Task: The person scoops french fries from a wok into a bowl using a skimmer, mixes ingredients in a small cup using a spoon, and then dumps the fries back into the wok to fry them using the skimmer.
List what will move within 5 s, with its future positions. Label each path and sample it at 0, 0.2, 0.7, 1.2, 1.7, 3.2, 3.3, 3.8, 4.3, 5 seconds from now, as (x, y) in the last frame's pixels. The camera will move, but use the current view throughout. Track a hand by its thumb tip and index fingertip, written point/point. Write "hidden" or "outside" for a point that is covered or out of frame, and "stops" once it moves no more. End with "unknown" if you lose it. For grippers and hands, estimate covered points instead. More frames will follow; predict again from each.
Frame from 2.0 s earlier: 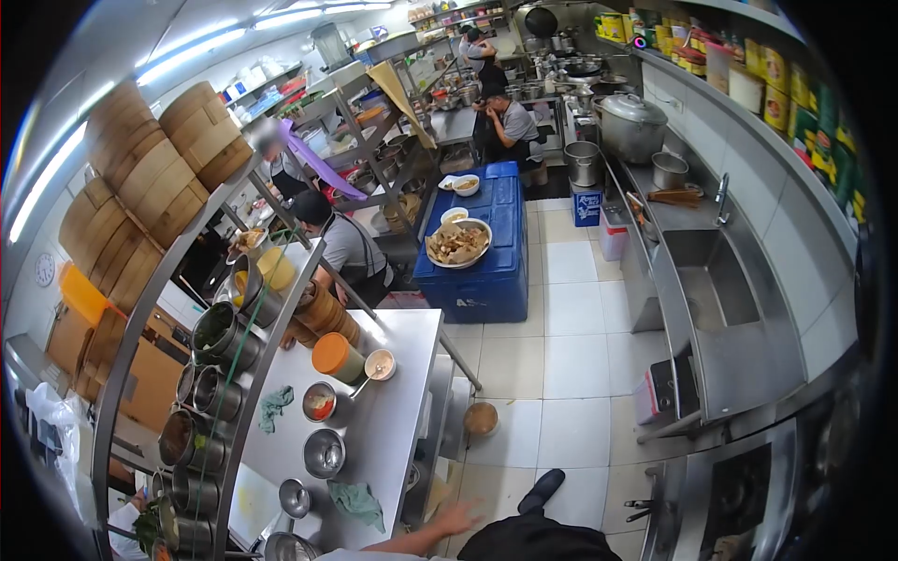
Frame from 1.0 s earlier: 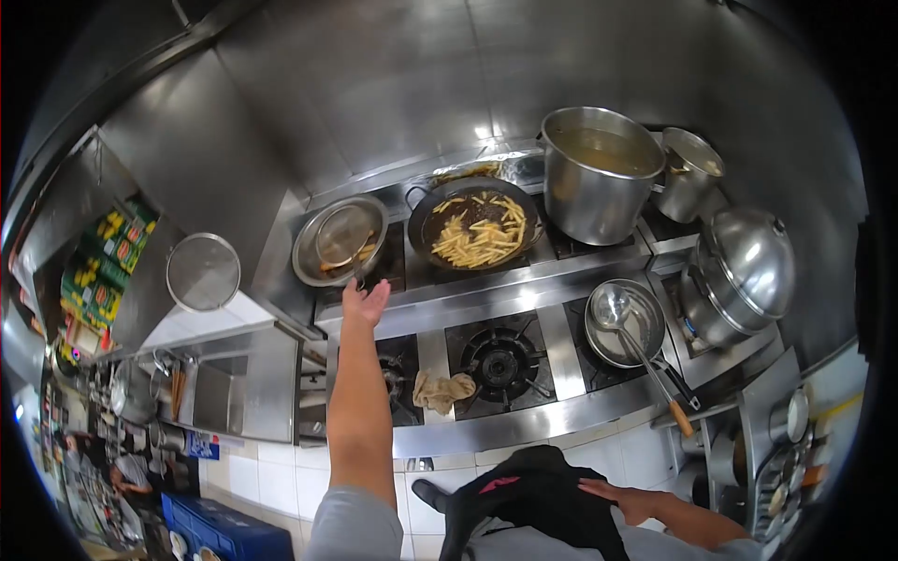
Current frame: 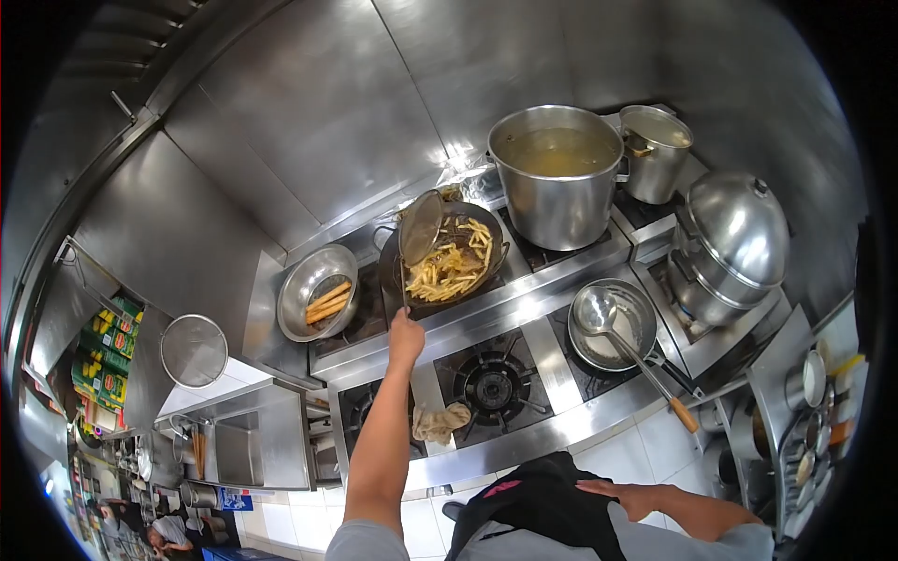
round wire mesh skimmer: (420, 231) (451, 220) (391, 226) (411, 252) (429, 246) (425, 249) (430, 244) (434, 248) (399, 243) (445, 247)
left hand: (408, 316)/(407, 303) (431, 304)/(436, 293) (389, 292)/(385, 284) (424, 295)/(425, 296) (415, 312)/(420, 309) (411, 323)/(414, 316) (410, 324)/(415, 316) (410, 330)/(406, 312) (401, 295)/(406, 295) (446, 295)/(449, 292)

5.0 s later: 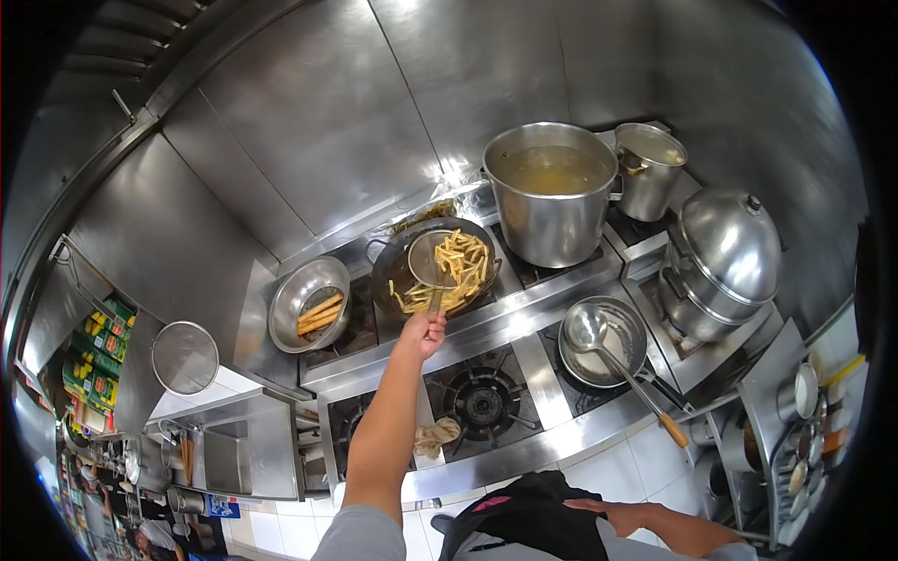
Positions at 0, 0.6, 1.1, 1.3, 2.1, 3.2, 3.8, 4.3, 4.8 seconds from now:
round wire mesh skimmer: (438, 262) (422, 263) (378, 262) (377, 271) (420, 286) (388, 257) (438, 266) (425, 267) (403, 259)
batch of french fries: (452, 269) (441, 284) (434, 286) (434, 286) (447, 275) (439, 272) (457, 264) (443, 265) (434, 275)
left hand: (438, 311)/(440, 308) (385, 351)/(384, 334) (372, 337)/(364, 321) (380, 335)/(381, 329) (412, 328)/(418, 322) (400, 315)/(403, 307) (442, 309)/(443, 307) (421, 327)/(426, 317) (402, 331)/(401, 317)
right hand: (618, 528)/(566, 501) (606, 544)/(562, 502) stops

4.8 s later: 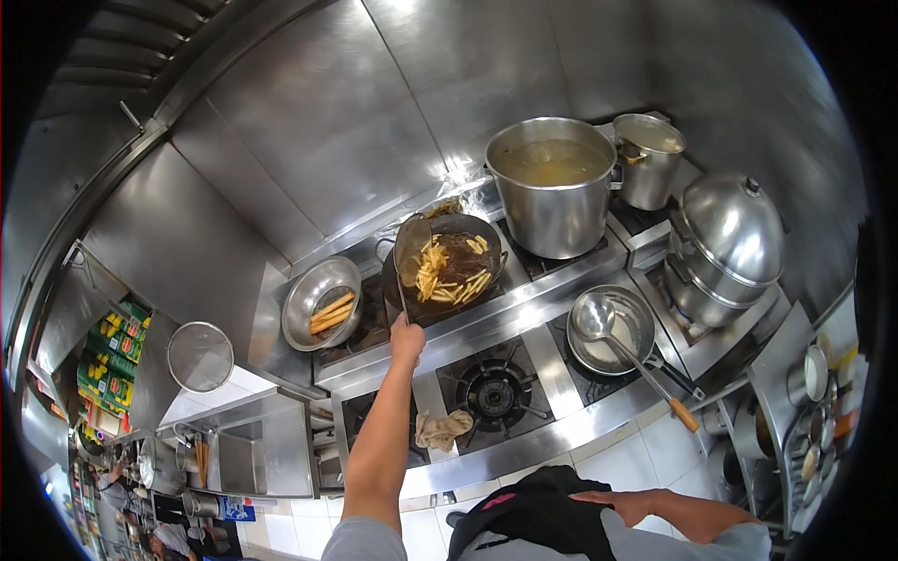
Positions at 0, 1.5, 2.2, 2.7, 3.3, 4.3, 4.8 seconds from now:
round wire mesh skimmer: (411, 254) (453, 268) (417, 252) (400, 258) (452, 263) (448, 256) (403, 274)
batch of french fries: (442, 269) (458, 262) (443, 264) (444, 265) (462, 258) (457, 275) (445, 274)
left hand: (412, 323)/(411, 310) (441, 316)/(448, 309) (412, 314)/(404, 299) (410, 308)/(413, 306) (448, 306)/(449, 301) (422, 335)/(417, 314) (411, 327)/(412, 322)

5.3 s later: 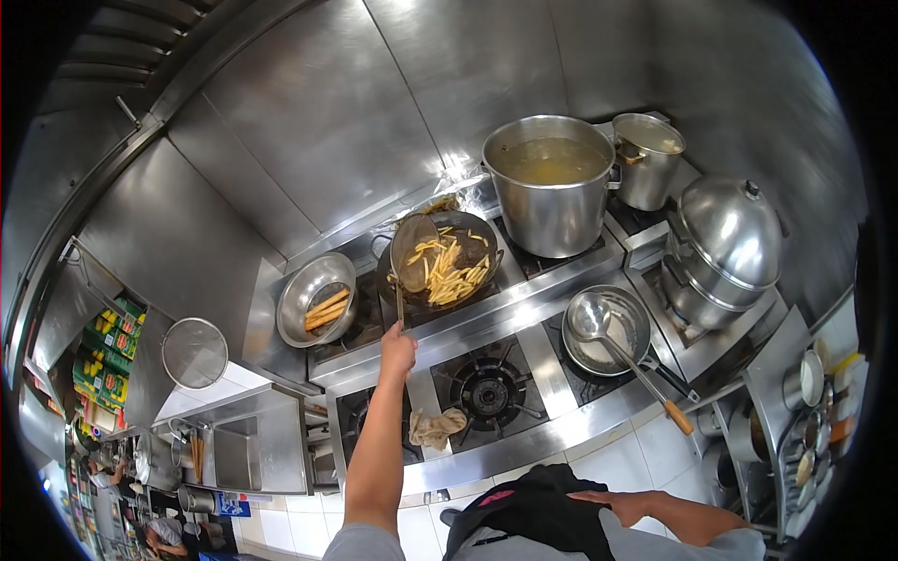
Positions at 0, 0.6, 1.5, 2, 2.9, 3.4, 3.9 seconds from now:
round wire mesh skimmer: (411, 257) (430, 259) (318, 308) (287, 337) hidden hidden hidden
left hand: (409, 336)/(407, 319) (408, 347)/(402, 324) (313, 332)/(322, 333) (494, 553)/(493, 544) outside outside outside

